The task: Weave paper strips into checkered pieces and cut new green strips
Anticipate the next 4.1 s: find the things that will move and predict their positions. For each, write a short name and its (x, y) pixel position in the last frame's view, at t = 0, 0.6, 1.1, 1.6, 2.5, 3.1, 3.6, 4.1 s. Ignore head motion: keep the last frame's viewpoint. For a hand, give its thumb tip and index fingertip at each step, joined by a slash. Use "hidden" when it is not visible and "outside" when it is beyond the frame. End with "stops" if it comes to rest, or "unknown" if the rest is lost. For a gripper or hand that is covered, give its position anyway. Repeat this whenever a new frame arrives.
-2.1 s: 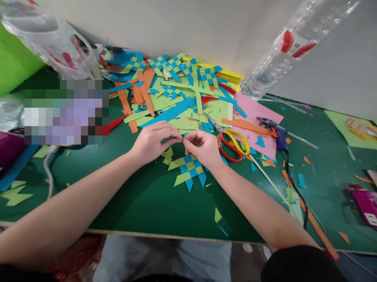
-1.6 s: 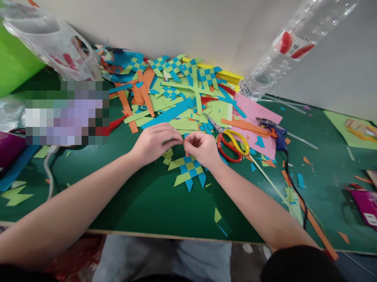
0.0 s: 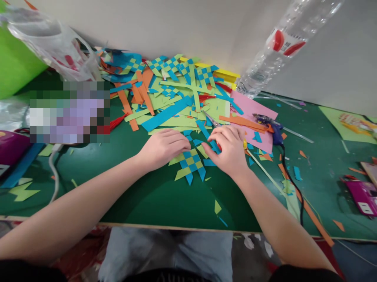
left hand: (189, 149)/(189, 150) (187, 148)/(184, 152) (183, 144)/(183, 151) stops
right hand: (201, 144)/(207, 144) (185, 172)/(187, 155) (186, 171)/(188, 154) (185, 171)/(187, 154) stops

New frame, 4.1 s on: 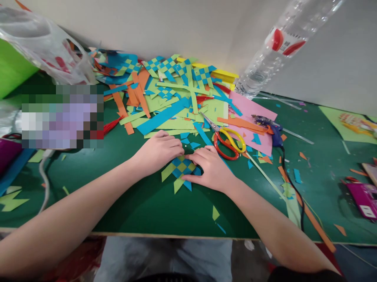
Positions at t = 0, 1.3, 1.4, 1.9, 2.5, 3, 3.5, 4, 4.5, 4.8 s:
blue and green woven paper piece: (182, 168) (181, 163) (182, 162) (183, 154) (139, 115) (137, 115) (135, 116) stops
narrow blue paper strip: (204, 136) (204, 136) (204, 136) (204, 136) (204, 136) (204, 136) (204, 136) (210, 144) (201, 129) (200, 129)
bunch of light green paper strips: (176, 125) (176, 125) (176, 125) (176, 125) (176, 125) (176, 125) (176, 125) (180, 129) (184, 135) (184, 136)
left hand: (181, 151)/(180, 154) (182, 167)/(182, 153) (182, 167)/(182, 153) (180, 152)/(180, 135) (138, 112)/(133, 100) (157, 126)/(154, 117) (153, 125)/(160, 120) (166, 135)/(172, 131) (167, 135)/(175, 136) (167, 135)/(176, 136)
right hand: (181, 179)/(184, 159) (198, 156)/(192, 153) (199, 155)/(193, 153) (208, 148)/(200, 147) (208, 147)/(201, 145) (208, 147)/(199, 146) (208, 146)/(200, 146) (209, 143)/(203, 142) (201, 149)/(199, 149) (199, 151)/(196, 147)

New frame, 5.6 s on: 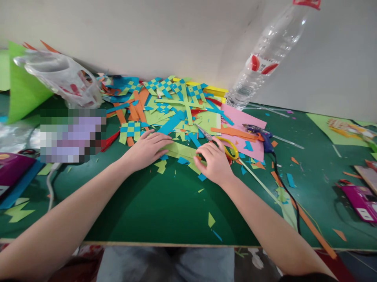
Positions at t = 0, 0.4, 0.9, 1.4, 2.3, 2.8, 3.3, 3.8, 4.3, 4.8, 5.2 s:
red and yellow handled scissors: (218, 143) (217, 145) (220, 143) (229, 141) (233, 138) stops
large light green paper sheet: (208, 121) (208, 121) (208, 121) (208, 121) (208, 121) (208, 121) (205, 120) (199, 113) (199, 103) (194, 97) (195, 102)
narrow blue paper strip: (197, 144) (208, 158) stops
left hand: (169, 150)/(174, 144) (168, 149)/(174, 143) (168, 149)/(174, 141) (168, 150)/(173, 143) (182, 130)/(180, 132) (182, 124)/(187, 130) (185, 123)/(187, 130) (183, 121)/(184, 122) (180, 116)/(181, 116) (175, 112)/(174, 112) (176, 112)/(175, 112)
right hand: (198, 154)/(198, 155) (218, 151)/(226, 147) (219, 149)/(230, 146) (227, 145)/(236, 149) (216, 142)/(215, 143) stops

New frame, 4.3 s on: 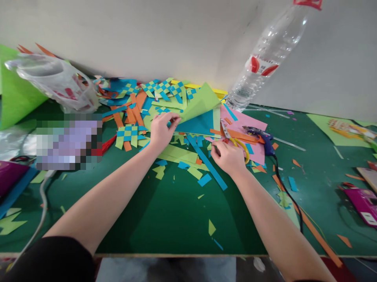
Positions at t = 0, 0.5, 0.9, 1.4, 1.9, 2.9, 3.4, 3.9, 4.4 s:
large light green paper sheet: (197, 106) (192, 100) (193, 105) (200, 97) (209, 111) (214, 136) (214, 134) (212, 131) (210, 131)
wide blue paper strip: hidden hidden hidden (147, 161) (174, 169) (170, 185) (165, 173) (152, 190) (152, 190)
left hand: (178, 119)/(179, 119) (173, 116)/(172, 115) (174, 116)/(173, 115) (182, 106)/(179, 106) (198, 119)/(196, 117) (199, 155)/(203, 142) (176, 145)/(191, 129) (167, 135)/(177, 125) (173, 125)/(177, 122)
right hand: (215, 146)/(214, 146) (215, 146)/(213, 146) (215, 146)/(213, 146) (215, 147)/(213, 146) (223, 137)/(206, 142) (221, 140)/(205, 135) (218, 144)/(210, 134) (215, 147)/(215, 132) (211, 156)/(213, 139)

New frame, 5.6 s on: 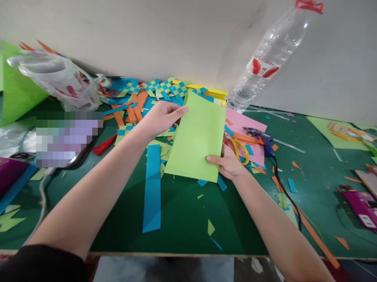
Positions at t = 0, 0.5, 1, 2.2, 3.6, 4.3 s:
large light green paper sheet: (197, 139) (197, 139) (196, 139) (190, 134) (196, 126) (193, 126)
right hand: (207, 159)/(206, 140) (207, 160)/(205, 140) (207, 159)/(206, 140) (208, 147)/(203, 150) (211, 146)/(212, 152) (206, 147)/(207, 155)

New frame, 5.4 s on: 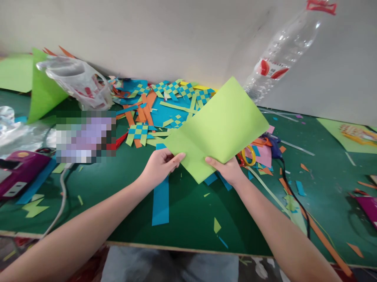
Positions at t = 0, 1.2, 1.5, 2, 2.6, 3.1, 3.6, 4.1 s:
large light green paper sheet: (217, 130) (231, 133) (230, 134) (223, 138) (206, 138) (206, 133) (198, 130) (196, 121)
left hand: (186, 155)/(174, 167) (199, 183)/(192, 193) (197, 181)/(191, 195) (197, 180)/(190, 194) (191, 175)/(185, 187) (183, 165)/(174, 173) (170, 150)/(162, 158) (171, 140)/(172, 149)
right hand: (206, 158)/(209, 137) (200, 164)/(203, 156) (202, 161)/(210, 175) (204, 159)/(207, 165) (225, 142)/(226, 139) (230, 139)/(230, 140) (225, 141)/(225, 147) (215, 149)/(218, 146)

